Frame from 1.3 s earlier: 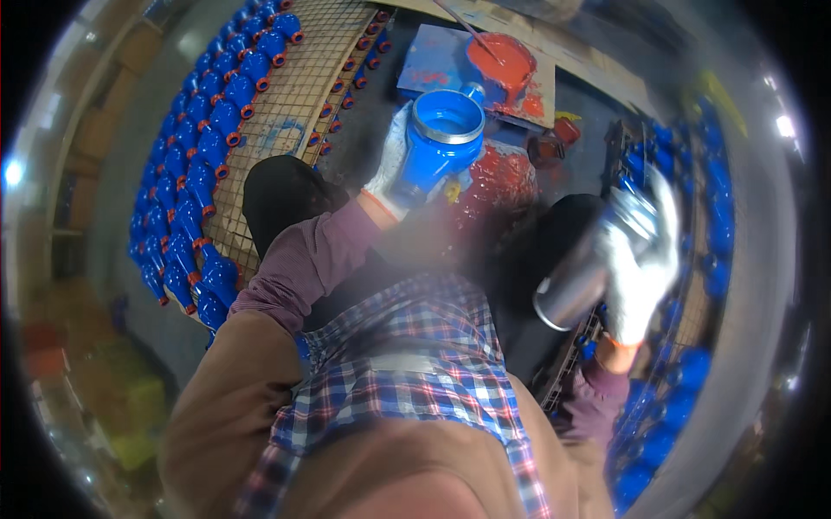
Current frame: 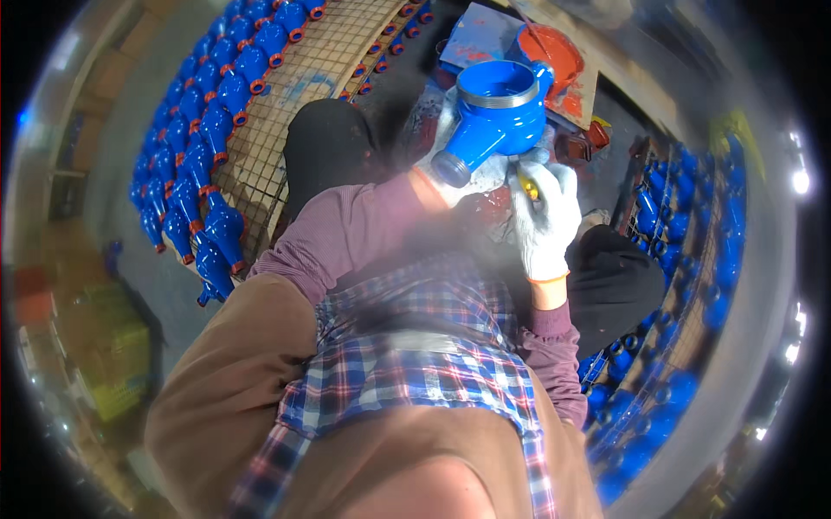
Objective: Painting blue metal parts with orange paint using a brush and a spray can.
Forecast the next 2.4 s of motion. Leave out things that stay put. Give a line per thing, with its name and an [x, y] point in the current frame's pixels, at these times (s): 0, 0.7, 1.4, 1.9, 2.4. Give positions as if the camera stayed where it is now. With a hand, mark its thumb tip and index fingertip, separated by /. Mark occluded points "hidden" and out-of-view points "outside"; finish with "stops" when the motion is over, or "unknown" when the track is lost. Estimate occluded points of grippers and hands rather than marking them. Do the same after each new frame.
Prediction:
blue metal valve body: [496, 119] [487, 177] [491, 171] [496, 176] [483, 210]
yellow-handled paintbrush: [528, 187] [634, 199] [590, 146] [610, 191] [604, 201]
left hand: [449, 82]/[535, 103] [467, 151]/[484, 150] [469, 184]/[529, 156] [470, 202]/[502, 150] [464, 170]/[483, 179]
right hand: [514, 187]/[529, 165] [651, 214]/[638, 201] [602, 128]/[597, 138] [606, 187]/[610, 176] [612, 216]/[617, 204]

